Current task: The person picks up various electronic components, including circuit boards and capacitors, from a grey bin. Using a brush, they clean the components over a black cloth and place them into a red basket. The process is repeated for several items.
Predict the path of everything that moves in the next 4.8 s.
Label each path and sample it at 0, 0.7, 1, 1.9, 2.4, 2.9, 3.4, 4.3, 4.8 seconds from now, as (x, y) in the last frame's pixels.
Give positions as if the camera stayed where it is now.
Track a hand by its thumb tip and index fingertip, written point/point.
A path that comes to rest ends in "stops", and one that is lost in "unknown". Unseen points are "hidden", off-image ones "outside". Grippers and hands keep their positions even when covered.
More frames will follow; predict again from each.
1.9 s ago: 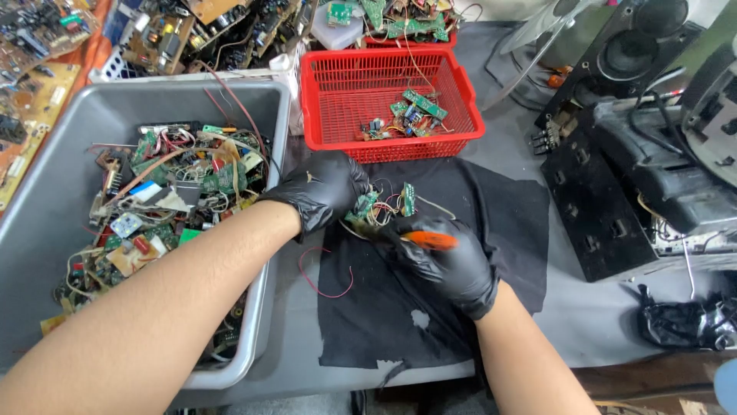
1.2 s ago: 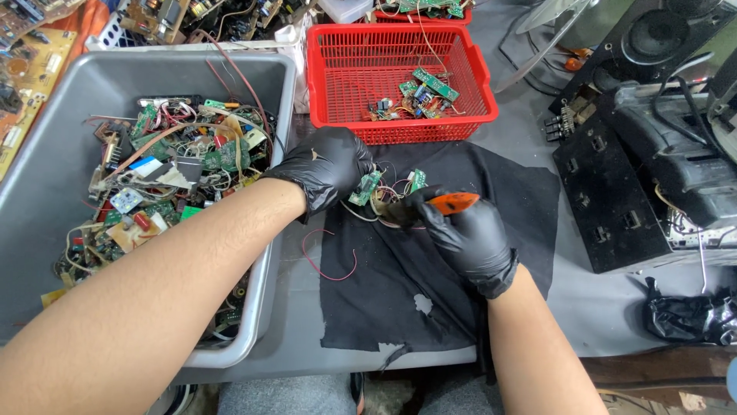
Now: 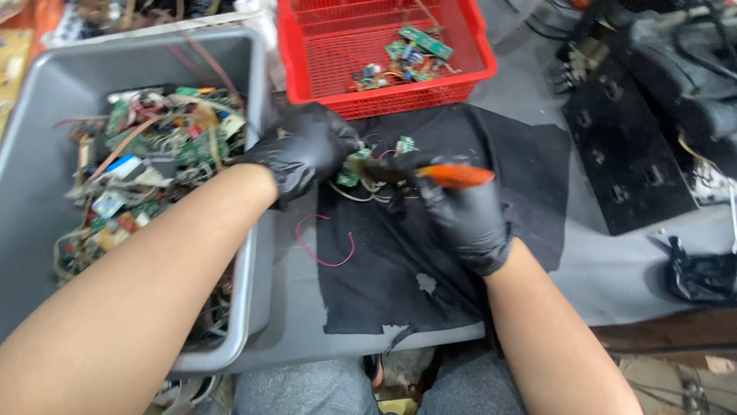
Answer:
orange-handled paintbrush: (424, 174) (425, 180) (429, 193) (520, 147) (452, 162) (450, 177) (455, 172) (416, 199) (440, 182)
small circuit boards joined by wires: (372, 171) (374, 165) (373, 167) (400, 188) (402, 200) (387, 191) (382, 190) (379, 189) (385, 187)
left hand: (360, 142)/(360, 144) (358, 133)/(349, 141) (357, 133)/(352, 139) (380, 156)/(380, 157) (369, 199)/(367, 201) (358, 142)/(357, 148) (355, 154)/(352, 151) (359, 153)/(358, 154) (364, 138)/(358, 147)
right hand: (402, 166)/(407, 164) (397, 173)/(402, 167) (416, 159)/(420, 158) (539, 106)/(510, 129) (453, 148)/(447, 155) (440, 146)/(445, 180) (448, 148)/(455, 182) (404, 202)/(394, 209) (416, 165)/(425, 179)

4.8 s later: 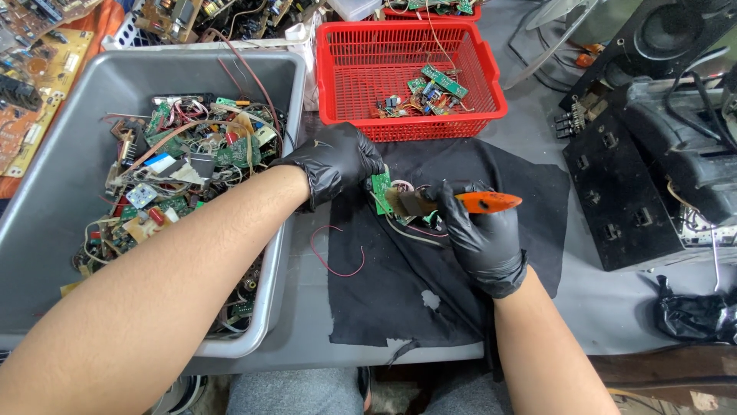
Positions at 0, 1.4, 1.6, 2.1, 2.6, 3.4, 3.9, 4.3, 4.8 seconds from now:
orange-handled paintbrush: (455, 203) (480, 173) (480, 170) (468, 177) (475, 174) (465, 177) (457, 183) (447, 188) (466, 182)
small circuit boards joined by wires: (401, 205) (426, 208) (430, 208) (425, 207) (426, 203) (414, 199) stops
left hand: (387, 159)/(380, 166) (410, 199)/(425, 191) (418, 201)/(436, 186) (398, 218)/(408, 216) (398, 214)/(398, 208) (388, 172)/(391, 167) (375, 195)/(373, 192) (377, 198)/(367, 195) (380, 198)/(366, 199)
right hand: (434, 186)/(442, 200) (467, 162)/(465, 164) (484, 166)/(469, 170) (460, 156)/(452, 166) (482, 153)/(470, 169) (464, 163)/(462, 169) (452, 169)/(451, 168) (449, 179)/(448, 175) (469, 158)/(460, 170)

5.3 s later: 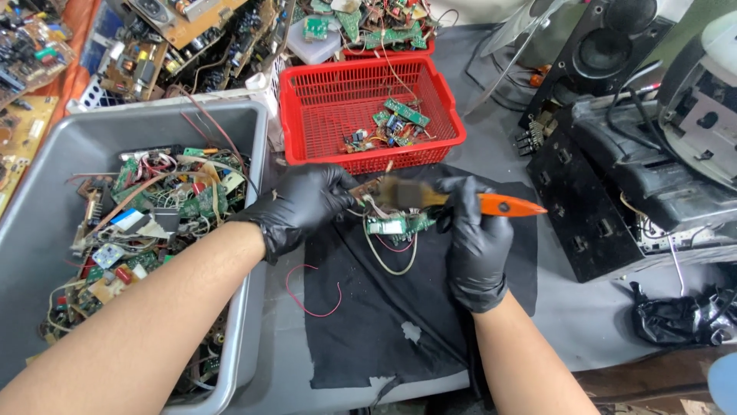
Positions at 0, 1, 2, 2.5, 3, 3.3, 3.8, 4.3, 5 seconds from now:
orange-handled paintbrush: (463, 201) (450, 201) (449, 201) (446, 214) (432, 216) (441, 208) (450, 205) (452, 202) (433, 212)
small circuit boards joined by wires: (389, 219) (394, 221) (385, 220) (382, 219) (378, 223) (380, 221) (384, 219) (381, 222) (364, 233)
left hand: (356, 200)/(354, 183) (361, 195)/(358, 192) (354, 192)/(352, 195) (354, 191)/(353, 194) (355, 197)/(352, 192) (353, 211)/(351, 206) (351, 194)/(350, 193) (352, 194)/(355, 194) (372, 192)/(376, 187)
right hand: (477, 165)/(474, 183) (438, 190)/(435, 185) (429, 185)/(434, 190) (439, 204)/(435, 210) (425, 194)/(425, 204) (426, 193)/(428, 191) (438, 184)/(438, 189) (449, 179)/(440, 193) (400, 194)/(402, 198)

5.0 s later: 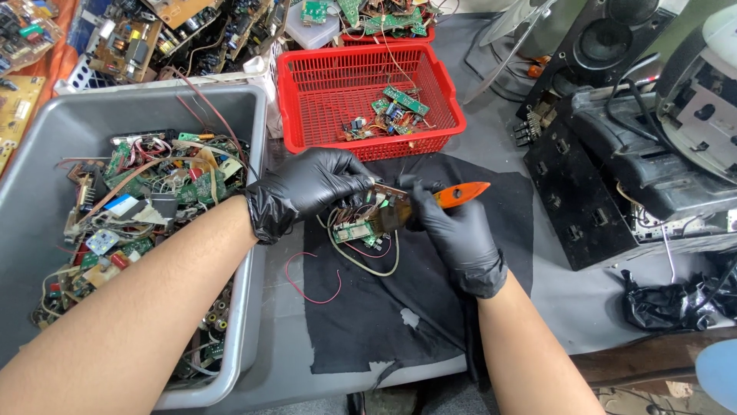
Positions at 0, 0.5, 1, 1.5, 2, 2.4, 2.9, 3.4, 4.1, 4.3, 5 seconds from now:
orange-handled paintbrush: (433, 202) (426, 208) (444, 200) (472, 191) (454, 188) (449, 186) (450, 195) (449, 202) (398, 181) (360, 181) (358, 203)
small circuit boards joined by wires: (364, 222) (363, 224) (368, 221) (386, 206) (383, 225) (379, 226) (371, 228) (371, 226) (367, 224) (360, 225) (370, 241)
left hand: (372, 181)/(376, 177) (372, 175)/(376, 174) (356, 155)/(354, 153) (336, 146)/(341, 127) (362, 218)/(363, 212) (356, 234)/(348, 228) (361, 236)/(347, 230) (356, 225)/(354, 217) (325, 182)/(324, 183) (329, 193)/(327, 200) (317, 184)/(317, 195)
right hand: (400, 183)/(403, 187) (403, 199)/(406, 187) (427, 182)/(430, 183) (463, 166)/(464, 169) (441, 174)/(443, 188) (428, 173)/(434, 192) (432, 185)/(438, 198) (444, 185)/(442, 198) (373, 174)/(387, 177) (337, 184)/(356, 189) (347, 224)/(367, 200)

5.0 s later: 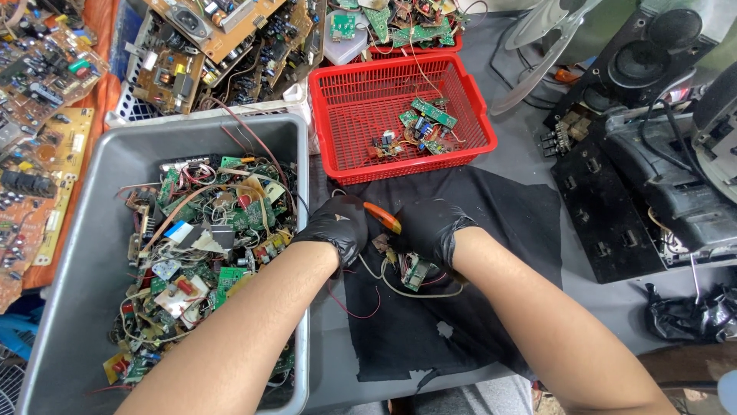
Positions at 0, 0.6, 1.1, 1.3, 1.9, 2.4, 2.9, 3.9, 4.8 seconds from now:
orange-handled paintbrush: (398, 228) (440, 213) (434, 214) (432, 219) (430, 223) (435, 221) (448, 210) (462, 203) (447, 222)
small circuit boards joined by wires: (410, 264) (411, 231) (405, 236) (406, 243) (408, 250) (412, 247) (414, 232) (407, 230) (402, 241)
left hand: (360, 212)/(357, 218) (395, 194)/(398, 168) (419, 205)/(416, 184) (414, 203)/(413, 188) (413, 215)/(415, 202) (414, 209)/(417, 193) (394, 194)/(397, 182) (383, 180)/(385, 180) (377, 196)/(373, 194)
right hand: (389, 250)/(406, 224) (404, 191)/(411, 204) (409, 207)/(416, 223) (414, 216)/(421, 229) (416, 230)/(420, 233) (415, 219)/(424, 231) (417, 195)/(423, 210) (431, 203)/(438, 195) (435, 211)/(452, 228)

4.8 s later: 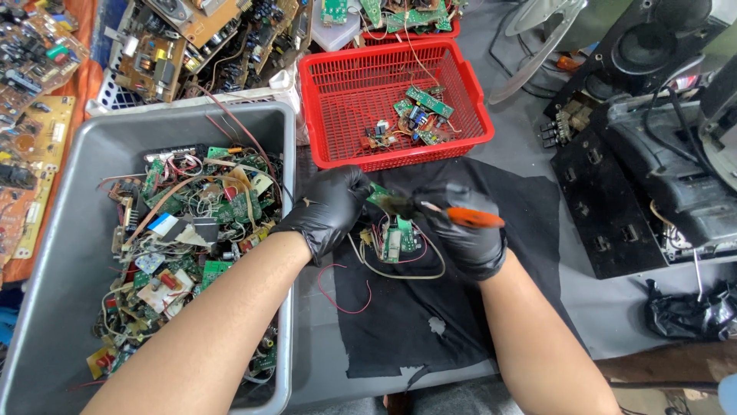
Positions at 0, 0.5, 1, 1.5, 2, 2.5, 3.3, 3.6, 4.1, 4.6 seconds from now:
orange-handled paintbrush: (440, 213) (429, 202) (440, 198) (477, 186) (563, 45) (451, 30) (519, 181) (502, 175) (504, 156) (474, 231)
small circuit boards joined by wires: (394, 233) (397, 231) (400, 230) (409, 203) (469, 91) (391, 94) (377, 112) stops
left hand: (367, 186)/(363, 184) (380, 183)/(383, 179) (353, 236)/(349, 236) (343, 150)/(340, 111) (346, 150)/(350, 122) (365, 177)/(372, 162) (368, 239)/(360, 244) (361, 243)/(347, 249) (372, 228)/(356, 233) (366, 284)/(350, 270)
right hand: (427, 202)/(444, 220) (395, 208)/(416, 199) (411, 208)/(436, 206) (421, 167)/(438, 189) outside/(529, 21) (414, 36)/(444, 57) (511, 187)/(520, 193) (507, 183)/(509, 180) (508, 166)/(508, 157) (453, 237)/(463, 211)

